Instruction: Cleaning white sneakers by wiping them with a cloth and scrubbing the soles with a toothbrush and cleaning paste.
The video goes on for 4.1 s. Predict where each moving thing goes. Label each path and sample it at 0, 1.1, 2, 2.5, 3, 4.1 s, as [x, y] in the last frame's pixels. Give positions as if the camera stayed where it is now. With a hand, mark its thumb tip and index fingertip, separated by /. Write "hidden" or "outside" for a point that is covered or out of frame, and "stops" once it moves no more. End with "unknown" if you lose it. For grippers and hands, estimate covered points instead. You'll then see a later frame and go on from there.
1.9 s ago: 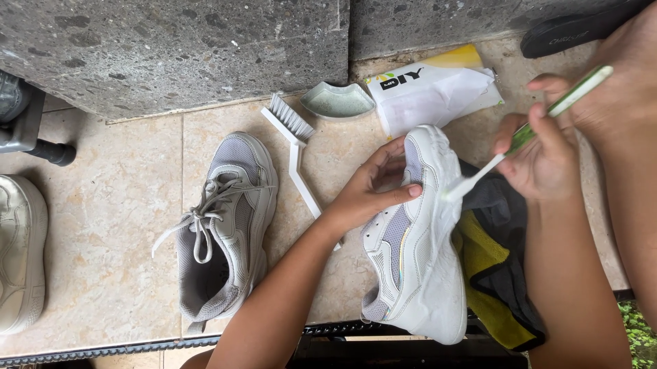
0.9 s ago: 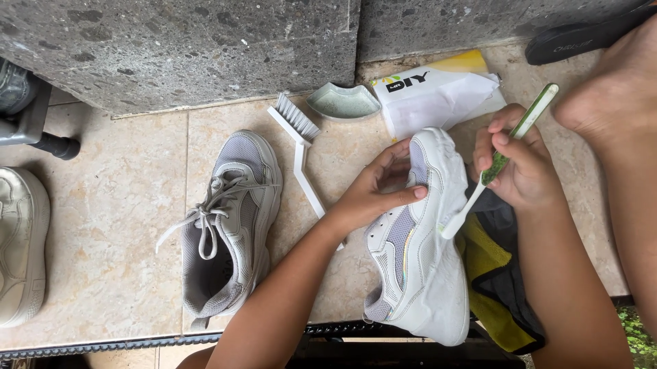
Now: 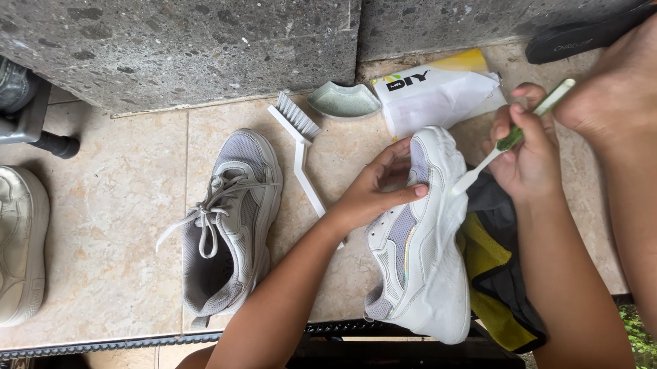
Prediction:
green and white toothbrush: [510, 139] [506, 147] [496, 162] [495, 167] [509, 148] [499, 175]
right hand: [511, 107]/[518, 99] [501, 117]/[513, 116] [489, 137]/[496, 127] [482, 143]/[488, 134] [503, 119]/[514, 117] [492, 161]/[508, 159]

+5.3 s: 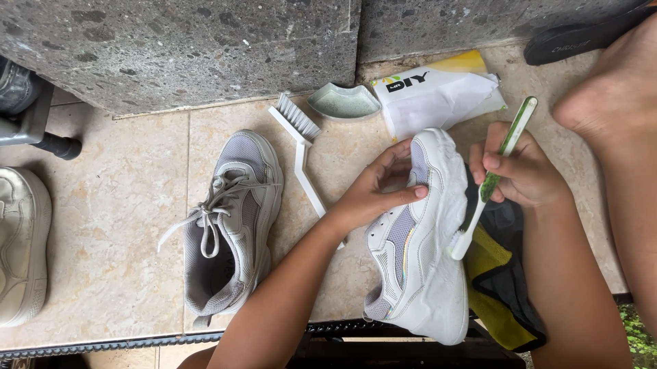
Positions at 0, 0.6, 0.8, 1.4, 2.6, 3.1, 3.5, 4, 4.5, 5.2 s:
green and white toothbrush: [493, 178] [493, 179] [504, 165] [503, 168] [499, 174] [488, 181] [494, 169] [506, 152] [523, 136] [516, 119]
right hand: [487, 162]/[497, 164] [487, 167]/[502, 165] [501, 143]/[515, 146] [501, 151]/[513, 153] [496, 159]/[510, 158] [483, 172]/[492, 172] [536, 104]/[529, 109] [530, 107]/[534, 107] [555, 97]/[567, 99] [556, 89]/[576, 97]

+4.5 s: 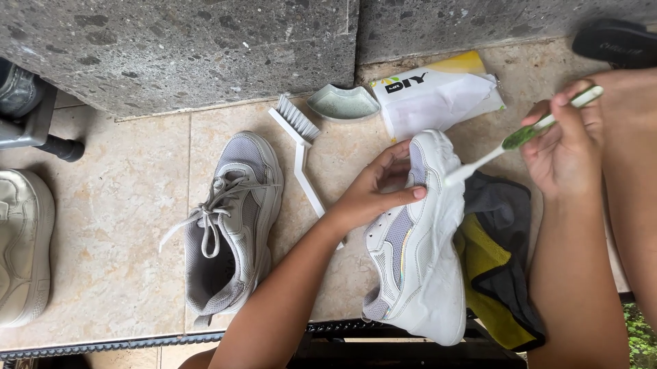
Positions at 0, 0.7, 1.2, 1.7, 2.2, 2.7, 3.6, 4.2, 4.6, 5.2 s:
green and white toothbrush: [521, 136] [515, 119] [517, 129] [507, 115] [502, 117] [513, 124] [518, 126] [514, 123] [520, 133] [515, 128]
right hand: [552, 98]/[565, 100] [554, 90]/[573, 97] [545, 100]/[563, 99] [543, 93]/[561, 95] [536, 99]/[555, 93] [547, 98]/[563, 93] [559, 91]/[571, 86] [560, 90]/[575, 78] stops

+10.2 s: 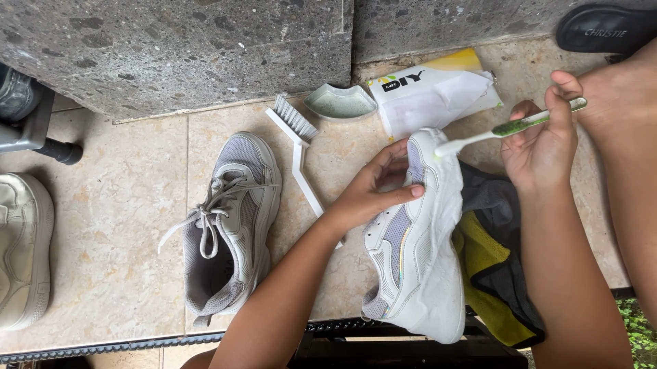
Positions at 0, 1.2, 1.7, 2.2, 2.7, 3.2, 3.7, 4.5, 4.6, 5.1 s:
green and white toothbrush: [510, 128] [505, 120] [504, 118] [504, 120] [507, 123] [510, 121] [518, 129] [495, 117] [495, 116] [489, 110]
right hand: [551, 87]/[555, 80] [552, 86]/[568, 70] [549, 87]/[565, 70] [551, 86]/[564, 70] [553, 87]/[562, 75] [558, 87]/[576, 74] [564, 86]/[570, 73] [538, 82]/[546, 73] [533, 83]/[551, 69] [518, 89]/[539, 76]

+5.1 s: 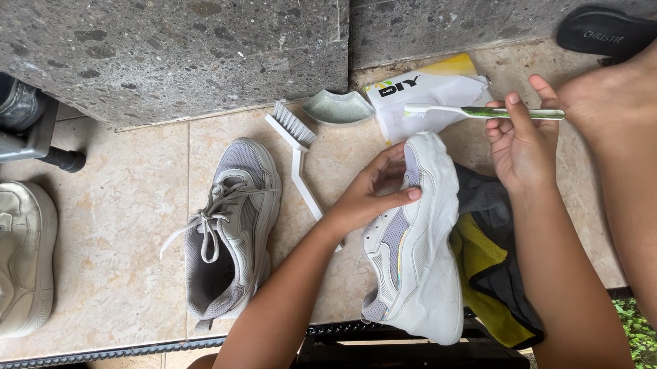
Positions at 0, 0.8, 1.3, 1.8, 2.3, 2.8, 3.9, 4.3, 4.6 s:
green and white toothbrush: [483, 113] [516, 134] [528, 129] [488, 178] [483, 182] [500, 161] [486, 254] [508, 236] [505, 253]
white sneaker without laces: [416, 246] [416, 247] [416, 247] [417, 248] [416, 248] [417, 247] [411, 270] [406, 255] [405, 242]
left hand: [415, 194]/[409, 145] [414, 195]/[409, 144] [414, 194]/[408, 144] [415, 195]/[410, 145] [414, 195]/[410, 146] [415, 196]/[409, 146] [364, 248]/[362, 224] [388, 269]/[369, 232] [393, 262]/[359, 215]
right hand: [511, 92]/[532, 79] [550, 93]/[555, 98] [567, 85]/[576, 79] [496, 132]/[494, 130] [491, 137]/[489, 134] [517, 113]/[516, 109] [503, 252]/[519, 230] [533, 227]/[546, 226] [527, 241]/[544, 236]

